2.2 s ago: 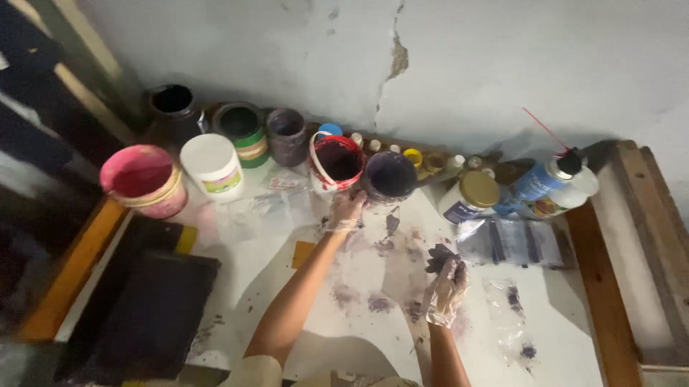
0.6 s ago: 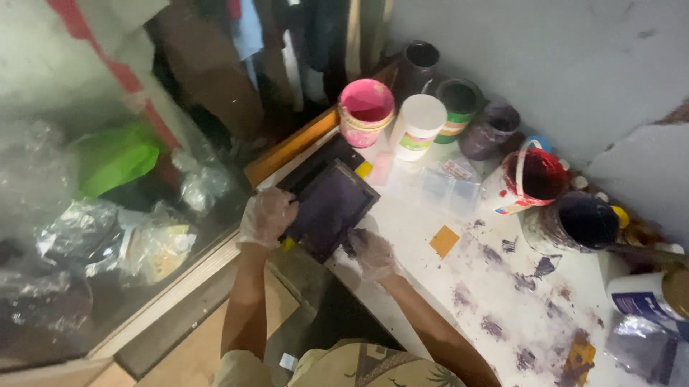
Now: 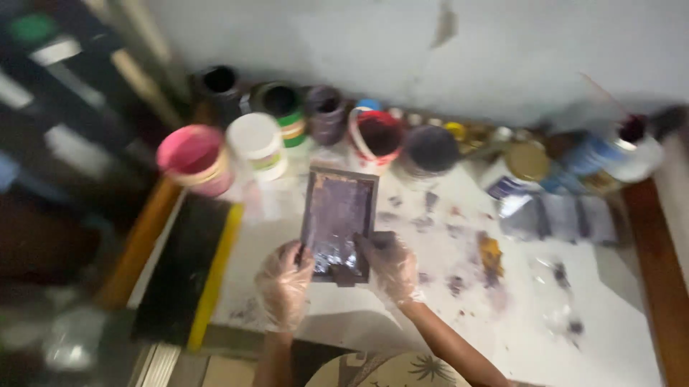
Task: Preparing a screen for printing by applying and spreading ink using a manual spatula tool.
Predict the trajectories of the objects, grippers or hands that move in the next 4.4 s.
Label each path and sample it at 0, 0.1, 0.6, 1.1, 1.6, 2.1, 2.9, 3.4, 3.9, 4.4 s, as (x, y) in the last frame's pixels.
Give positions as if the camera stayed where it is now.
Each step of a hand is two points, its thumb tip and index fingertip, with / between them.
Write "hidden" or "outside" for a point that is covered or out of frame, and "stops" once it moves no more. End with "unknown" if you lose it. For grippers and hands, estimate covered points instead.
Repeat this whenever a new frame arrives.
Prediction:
small dark ink-covered printing screen frame: (339, 227) (380, 227) (457, 246) (450, 246) (452, 247) (463, 243) (451, 248) stops
ink spatula with dark green handle: (477, 152) (477, 152) (477, 152) (477, 152) (477, 152) (477, 152) (472, 156) (480, 182) (502, 204) (509, 258)
left hand: (308, 248)/(303, 248) (349, 244)/(342, 242) (427, 262)/(423, 258) (425, 260)/(421, 255) (425, 263)/(418, 258) (431, 293)/(436, 237) (406, 278)/(422, 249) (413, 289)/(425, 251) stops
right hand: (356, 236)/(360, 250) (397, 237)/(396, 248) (484, 267)/(483, 262) (479, 264)/(481, 266) (482, 258)/(481, 256) (505, 215)/(498, 217) (469, 147)/(464, 149) (511, 174)/(499, 176) (536, 217)/(546, 206) (537, 265)/(533, 256)

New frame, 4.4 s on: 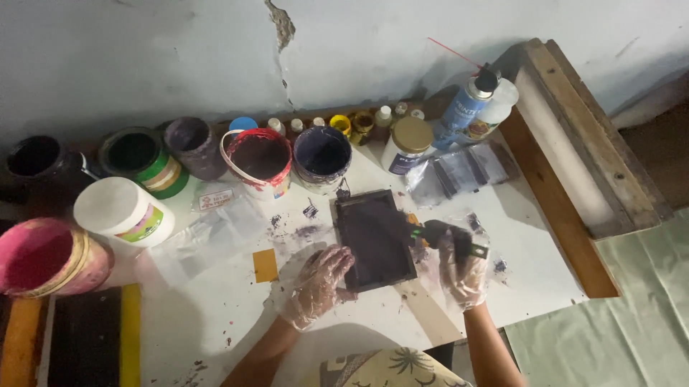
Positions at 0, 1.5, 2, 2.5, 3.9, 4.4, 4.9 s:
ink spatula with dark green handle: (428, 233) (409, 246) (408, 246) (408, 250) (424, 241) (428, 241) (411, 169)
right hand: (450, 236)/(444, 230) (416, 250)/(410, 239) (415, 251)/(408, 237) (410, 259)/(402, 245) (432, 244)/(431, 238) (435, 240)/(420, 233) (450, 205)/(441, 160)

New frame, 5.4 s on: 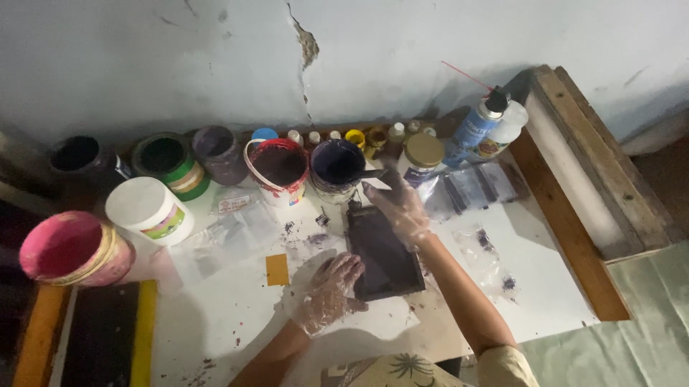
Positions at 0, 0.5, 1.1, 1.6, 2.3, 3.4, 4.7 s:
small dark ink-stained squeegee: (389, 289) (410, 287) (395, 241) (399, 265) (398, 263) (410, 273) (400, 242)
right hand: (366, 188)/(379, 167) (410, 288)/(400, 281) (392, 240)/(392, 242) (399, 261)/(393, 261) (397, 263)/(395, 264) (411, 269)/(409, 265) (394, 238)/(394, 235)

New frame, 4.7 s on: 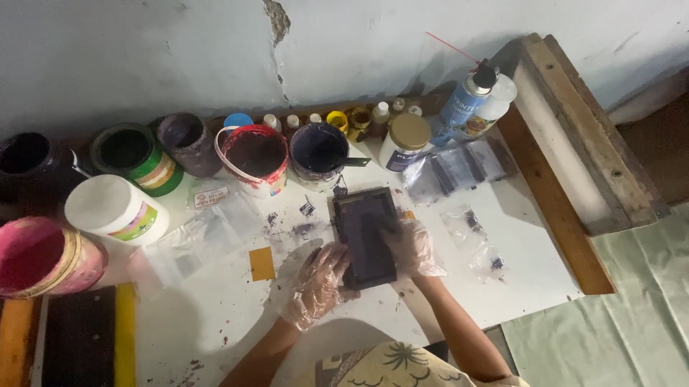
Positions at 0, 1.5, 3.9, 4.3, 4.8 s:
small dark ink-stained squeegee: (388, 230) (370, 225) (401, 277) (399, 282) (399, 282)
left hand: (362, 294)/(350, 253) (361, 294)/(351, 255) (341, 296)/(346, 249) (357, 285)/(343, 243) (317, 258)/(308, 246)
right hand: (380, 227)/(381, 223) (368, 221)/(376, 226) (379, 294)/(379, 269) (402, 244)/(406, 237) (388, 240)/(407, 241)

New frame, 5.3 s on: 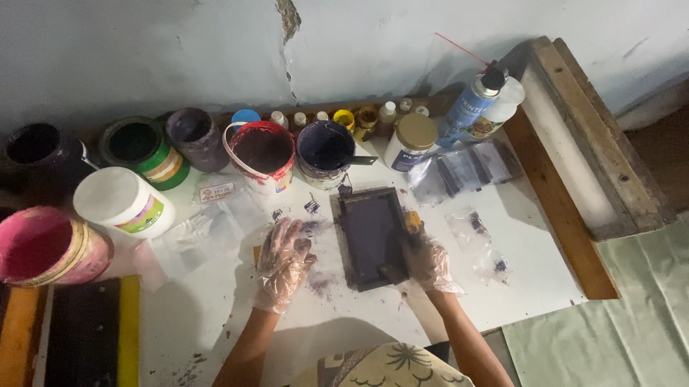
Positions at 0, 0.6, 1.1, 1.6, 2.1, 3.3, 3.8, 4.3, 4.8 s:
small dark ink-covered printing screen frame: (377, 239) (402, 230) (414, 228) (348, 242) (338, 245) (337, 244) stops
small dark ink-stained squeegee: (393, 274) (393, 274) (393, 274) (393, 274) (393, 274) (393, 274) (393, 274) (351, 266) (343, 221)
left hand: (318, 255)/(310, 240) (314, 255)/(311, 237) (313, 255)/(304, 229) (314, 245)/(304, 242) (320, 252)/(307, 250) (323, 252)/(308, 248) (320, 250)/(301, 244) (343, 290)/(312, 230) (343, 300)/(316, 236)
right hand: (400, 228)/(416, 231) (429, 233)/(434, 237) (429, 233)/(440, 237) (373, 242)/(382, 242) (368, 248)/(380, 246) (360, 247)/(374, 248) (363, 244)/(380, 237) (348, 285)/(354, 279) (345, 241)/(351, 235)

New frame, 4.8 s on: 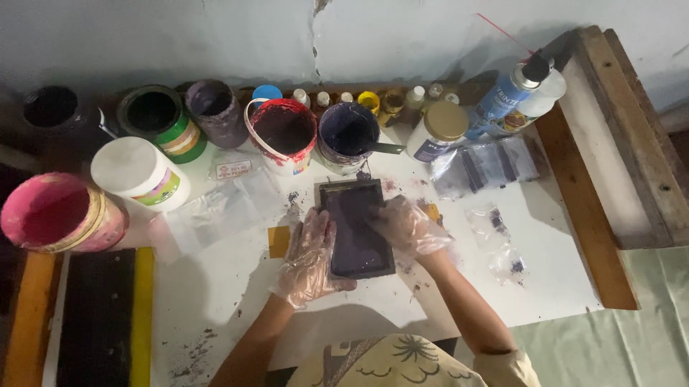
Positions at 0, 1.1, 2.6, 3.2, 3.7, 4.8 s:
small dark ink-stained squeegee: (372, 215) (373, 226) (366, 207) (361, 210) (364, 196) (375, 230)
right hand: (361, 230)/(367, 224) (366, 234)/(369, 226) (355, 214)/(364, 216) (359, 223)/(360, 217) (364, 206)/(368, 203) (375, 222)/(375, 217)

